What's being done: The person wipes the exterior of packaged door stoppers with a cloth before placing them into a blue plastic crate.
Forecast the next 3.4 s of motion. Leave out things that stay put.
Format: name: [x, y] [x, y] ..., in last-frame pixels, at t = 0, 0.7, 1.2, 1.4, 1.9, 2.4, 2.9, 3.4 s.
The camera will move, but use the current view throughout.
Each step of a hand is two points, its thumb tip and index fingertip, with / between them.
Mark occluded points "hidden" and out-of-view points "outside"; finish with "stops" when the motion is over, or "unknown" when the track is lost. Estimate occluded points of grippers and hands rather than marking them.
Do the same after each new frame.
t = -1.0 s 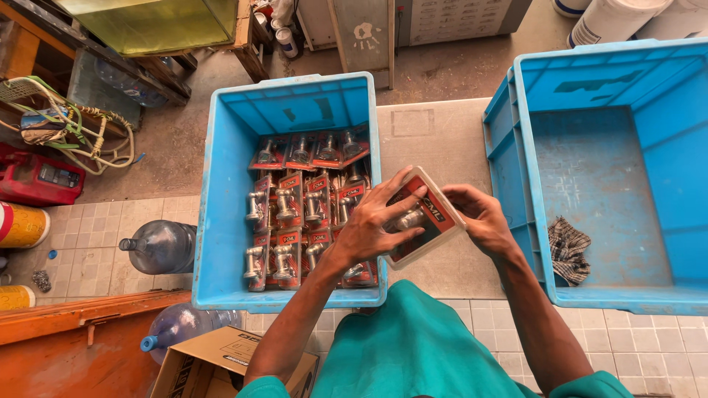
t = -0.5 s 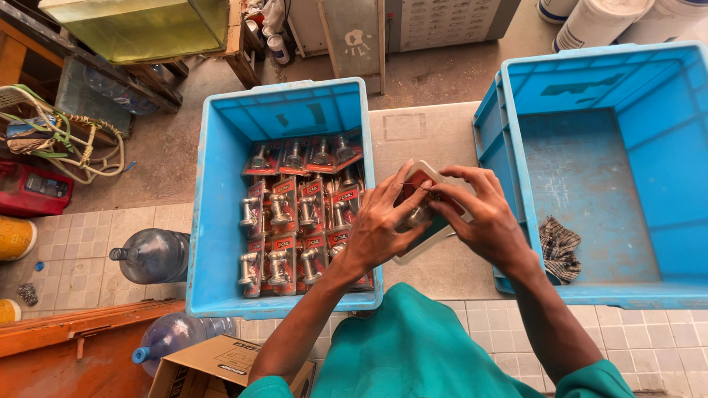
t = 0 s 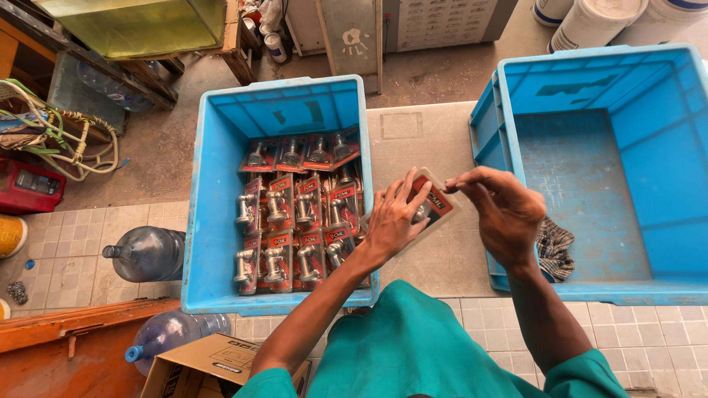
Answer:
packaged door stopper: [420, 206] [421, 203] [427, 230] [421, 237] [406, 233] stops
thin dark thread: hidden [467, 180] [465, 220] [481, 221] [479, 167] [435, 185] hidden hidden
left hand: [426, 220]/[430, 185] [431, 210]/[433, 185] [437, 220]/[444, 198] [422, 226]/[433, 204] [458, 197]/[461, 196] [431, 196]/[432, 197] [422, 218]/[425, 213] [379, 248]/[378, 247]
right hand: [457, 180]/[456, 180] [461, 177]/[470, 178] [483, 207]/[487, 214] [522, 230]/[530, 219] [468, 176]/[477, 171] [434, 181]/[437, 179] [423, 208]/[422, 208] [382, 238]/[374, 236]

